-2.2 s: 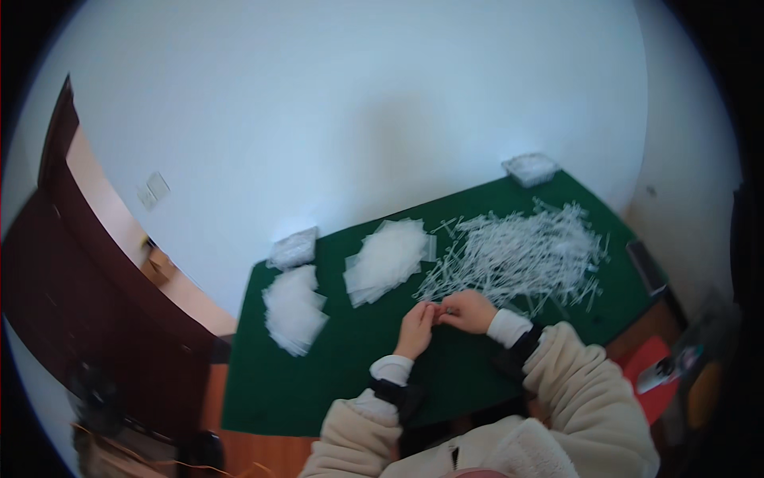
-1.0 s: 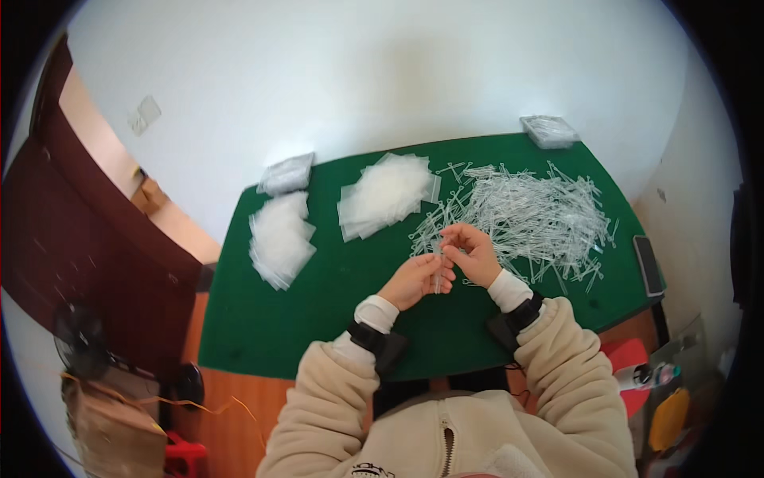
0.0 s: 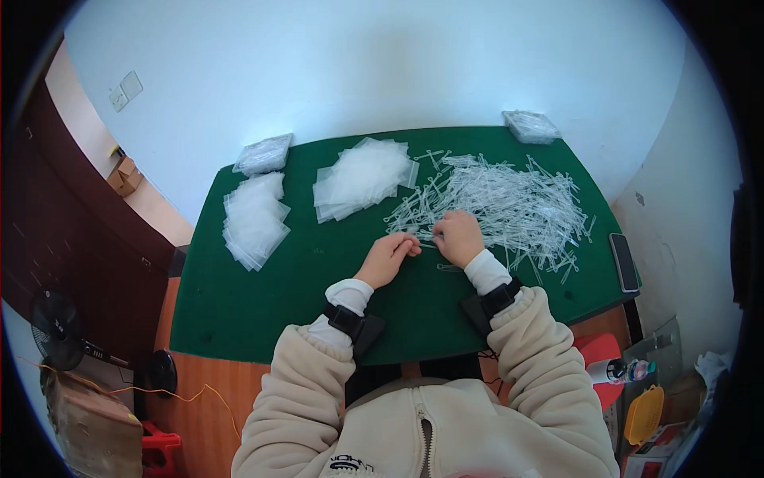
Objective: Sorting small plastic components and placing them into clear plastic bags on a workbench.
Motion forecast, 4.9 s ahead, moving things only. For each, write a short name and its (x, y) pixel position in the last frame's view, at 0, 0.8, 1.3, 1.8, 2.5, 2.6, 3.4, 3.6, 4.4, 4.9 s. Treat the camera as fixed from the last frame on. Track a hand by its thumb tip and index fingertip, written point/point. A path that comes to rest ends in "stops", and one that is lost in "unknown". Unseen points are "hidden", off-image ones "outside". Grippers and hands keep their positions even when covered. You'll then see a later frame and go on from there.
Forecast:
narrow clear sleeve of plastic pins: (413, 245) (389, 230) (402, 248) (412, 242) (414, 245) (412, 244) (413, 241) (414, 241) (413, 240) (395, 234)
left hand: (405, 239)/(412, 241) (391, 226)/(401, 228) (406, 242)/(416, 248) (416, 250)/(422, 251) (412, 247)/(421, 245) (411, 247)/(420, 244) (412, 250)/(419, 245) (412, 249)/(418, 243) (413, 249)/(418, 245) (401, 236)/(406, 234)
right hand: (437, 239)/(438, 236) (421, 234)/(417, 231) (420, 238)/(417, 230) (419, 239)/(412, 228) (419, 236)/(411, 228) (419, 236)/(411, 228) (418, 239)/(414, 221) (419, 239)/(414, 223) (415, 240)/(414, 228) (422, 236)/(423, 225)

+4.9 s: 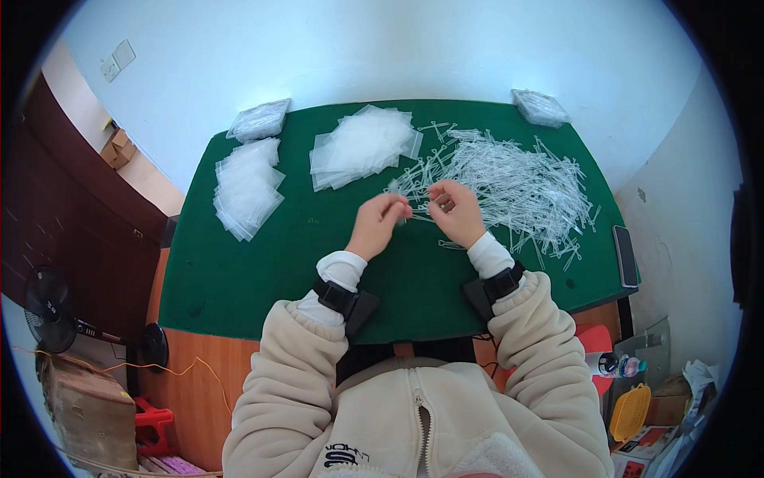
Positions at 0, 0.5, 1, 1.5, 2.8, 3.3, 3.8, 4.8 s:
narrow clear sleeve of plastic pins: (398, 206) (376, 197) (373, 194) (406, 217) (416, 216) (415, 216) (404, 213) (399, 203)
left hand: (404, 208)/(409, 206) (377, 190)/(385, 189) (374, 187)/(382, 188) (410, 215)/(419, 219) (416, 226)/(420, 224) (414, 224)/(419, 223) (408, 214)/(413, 213) (394, 196)/(405, 195)
right hand: (426, 209)/(428, 198) (438, 216)/(441, 215) (424, 210)/(425, 208) (423, 213)/(422, 203) (430, 207)/(430, 196) (443, 202)/(444, 199) (429, 200)/(429, 196) (422, 216)/(426, 213)

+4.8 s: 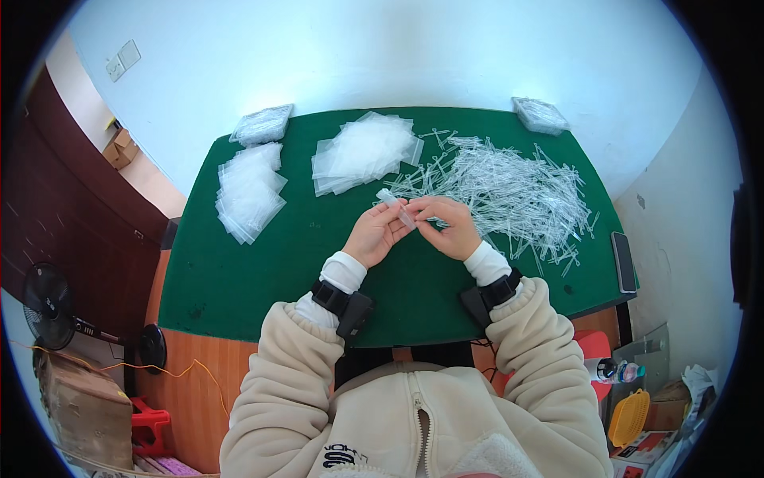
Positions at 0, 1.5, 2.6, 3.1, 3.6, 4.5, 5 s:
narrow clear sleeve of plastic pins: (398, 209) (409, 213) (357, 183) (351, 180) (354, 184) (358, 186) (371, 197)
clear zip bag: hidden hidden hidden hidden (402, 149) (426, 227) (424, 241)
left hand: (393, 202)/(404, 201) (407, 218)/(408, 215) (361, 185)/(364, 179) (355, 181)/(359, 178) (359, 181)/(361, 176) (360, 181)/(364, 178) (376, 192)/(380, 189)
right hand: (420, 221)/(424, 219) (417, 224)/(418, 211) (473, 186)/(470, 179) (434, 162)/(431, 153) (411, 147)/(421, 139) (432, 196)/(430, 192) (417, 233)/(415, 220)

